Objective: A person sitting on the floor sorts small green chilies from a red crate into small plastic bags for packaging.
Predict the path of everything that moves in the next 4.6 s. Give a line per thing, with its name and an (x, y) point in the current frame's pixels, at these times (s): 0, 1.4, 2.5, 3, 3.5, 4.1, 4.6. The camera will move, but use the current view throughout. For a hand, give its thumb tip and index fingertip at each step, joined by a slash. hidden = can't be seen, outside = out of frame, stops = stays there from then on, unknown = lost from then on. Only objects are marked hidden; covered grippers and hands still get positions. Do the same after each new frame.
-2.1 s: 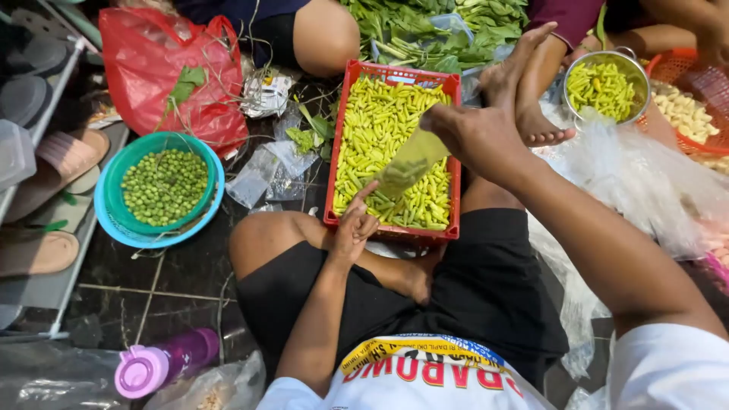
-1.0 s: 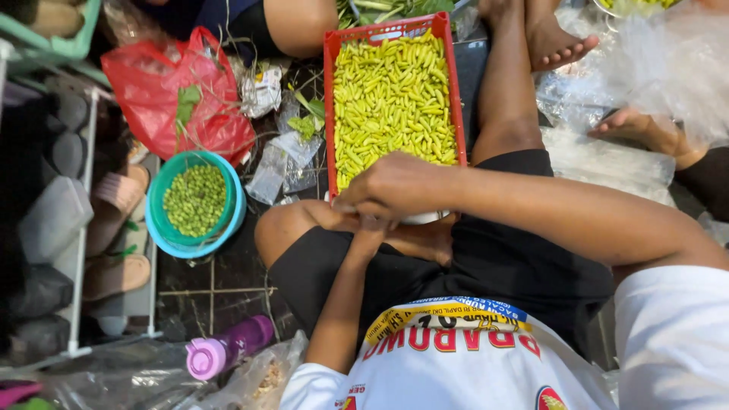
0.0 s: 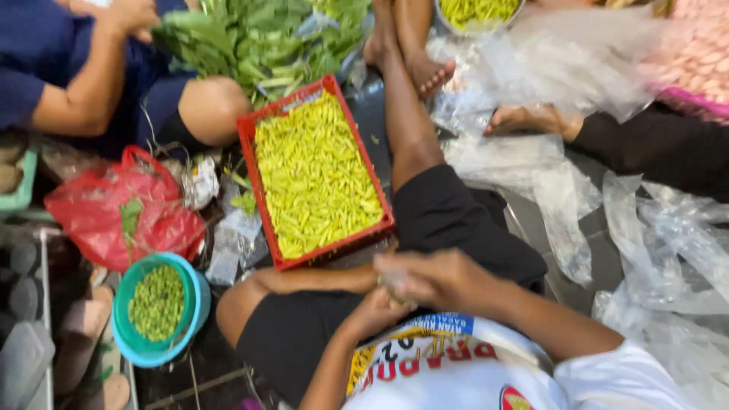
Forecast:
small clear plastic bag filled with green chilies: (394, 285) (384, 300) (377, 308) (374, 305) (376, 302) (383, 302) (384, 302)
left hand: (414, 304)/(413, 294) (399, 314)/(389, 336) (395, 324)/(395, 335) (394, 319)/(396, 334) (397, 315)/(393, 334) (404, 324)/(398, 331) (402, 315)/(398, 324)
right hand: (403, 290)/(383, 263) (404, 281)/(380, 272) (419, 345)/(412, 347) (416, 315)/(435, 331) (398, 315)/(395, 329) (411, 331)/(407, 345) (404, 341)/(424, 343)

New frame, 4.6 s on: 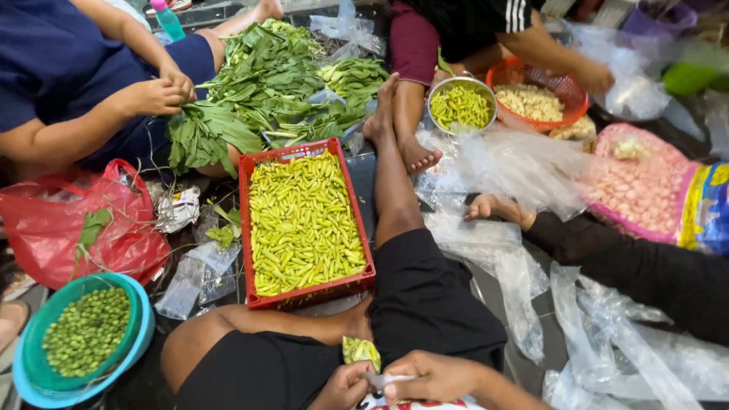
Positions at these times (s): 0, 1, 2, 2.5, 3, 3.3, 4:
left hand: (371, 375)/(366, 384) (360, 354)/(362, 363) (354, 356)/(364, 340) (354, 357)/(363, 337) (359, 374)/(360, 365) (366, 381)/(368, 383) (362, 385)/(355, 385)
right hand: (386, 390)/(403, 395) (371, 326)/(368, 331) (367, 331)/(365, 337) (365, 334)/(364, 340) (363, 359)/(362, 381) (387, 353)/(394, 375) (392, 360)/(399, 381)

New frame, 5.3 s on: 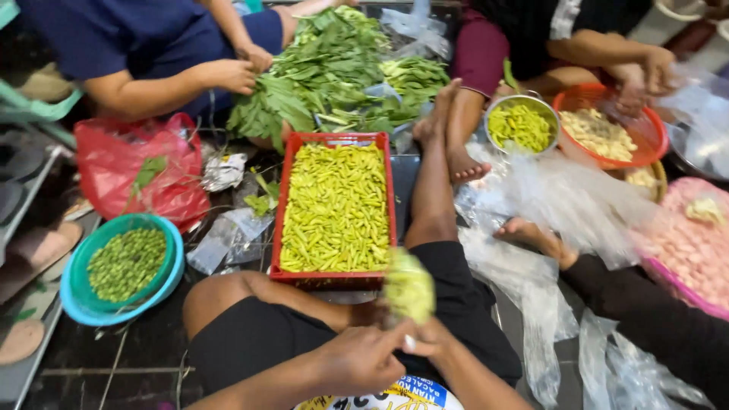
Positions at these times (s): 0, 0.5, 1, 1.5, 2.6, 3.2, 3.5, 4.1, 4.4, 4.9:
small clear plastic bag filled with green chilies: (408, 289) (350, 294) (353, 307) (361, 332) (352, 316) (374, 352) (380, 346) (390, 346) (392, 355) (381, 344)
left hand: (393, 360)/(410, 338) (381, 334)/(390, 316) (372, 327)/(378, 319) (377, 335)/(370, 337) (375, 340)/(382, 335) (372, 367)/(382, 365) (379, 371)/(393, 365) (382, 391)/(401, 387) (385, 396)/(409, 401) (388, 379)/(391, 387)
right hand: (403, 346)/(389, 310) (388, 284)/(381, 289) (383, 296)/(376, 299) (371, 339)/(368, 322) (369, 333)/(372, 330) (389, 360)/(395, 359) (392, 352)/(396, 353) (399, 372)/(404, 370) (398, 395)/(395, 402) (387, 364)/(390, 346)

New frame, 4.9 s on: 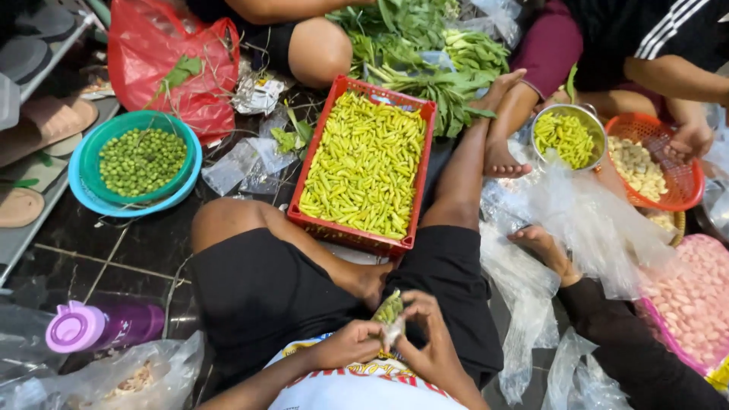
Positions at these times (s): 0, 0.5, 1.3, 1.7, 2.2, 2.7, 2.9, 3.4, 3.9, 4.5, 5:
small clear plastic bag filled with green chilies: (390, 311) (376, 306) (391, 313) (389, 308) stops
left hand: (386, 344)/(387, 352) (380, 332)/(377, 341) (372, 333)/(358, 342) (372, 337)/(358, 337) (373, 337)/(368, 350) (368, 335)/(374, 340) (369, 332)/(376, 337) (367, 329)/(381, 328) (382, 326)/(402, 314) (384, 332)/(394, 326) (382, 332)/(381, 344)
right hand: (395, 331)/(403, 316) (384, 337)/(381, 323) (388, 344)/(384, 347) (384, 338)/(390, 337) (386, 345)/(390, 344) (392, 331)/(395, 336) (395, 327)/(397, 333) (404, 320)/(403, 326) (418, 318)/(414, 319) (401, 333)/(403, 323) (402, 332)/(398, 333)

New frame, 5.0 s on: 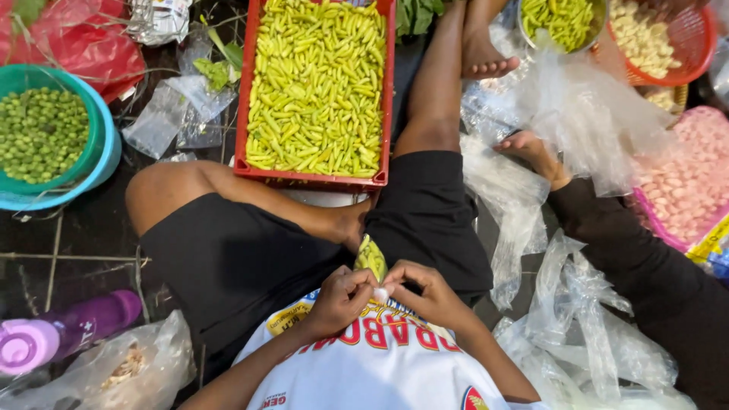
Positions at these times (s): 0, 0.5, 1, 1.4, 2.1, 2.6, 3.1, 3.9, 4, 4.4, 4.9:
small clear plastic bag filled with green chilies: (370, 260) (370, 262) (369, 260) (373, 260) (375, 260) (382, 264) (380, 268) (521, 142) (540, 118) (512, 110) (512, 110)
left hand: (368, 285)/(370, 297) (375, 286)/(374, 296) (374, 283)/(375, 291) (369, 282)/(375, 284) (357, 274)/(367, 262) (379, 283)/(398, 261) (381, 288)/(390, 262) (369, 286)/(389, 258) (369, 283)/(389, 265) (364, 282)/(383, 278) (361, 283)/(378, 280)
right hand: (389, 286)/(385, 287) (388, 271)/(385, 268) (384, 286)/(386, 275) (394, 288)/(391, 275) (398, 290)/(395, 277) (414, 282)/(421, 285) (390, 291)/(392, 253) (543, 146)/(544, 153) (563, 118)/(563, 127) (551, 120)/(562, 109) (550, 133)/(567, 120)

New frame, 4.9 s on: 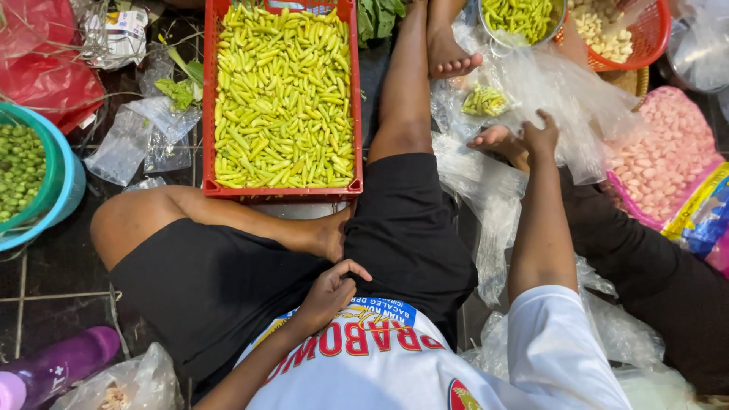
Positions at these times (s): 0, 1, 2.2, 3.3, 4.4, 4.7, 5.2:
narrow empty clear plastic bag: hidden (305, 213) (273, 212) (293, 183) (277, 165) (270, 164) (318, 197)
left hand: (352, 285)/(369, 280) (346, 268)/(344, 277) (305, 269)/(298, 262) (312, 226)/(316, 229) (294, 203)/(295, 194) (317, 214)/(319, 208) (311, 216)/(309, 214)
right hand: (525, 121)/(540, 108) (336, 265)/(329, 270) (345, 269)/(331, 243) (376, 162)/(368, 172) (298, 184)/(279, 139) (300, 174)/(290, 171) (353, 192)/(346, 194)

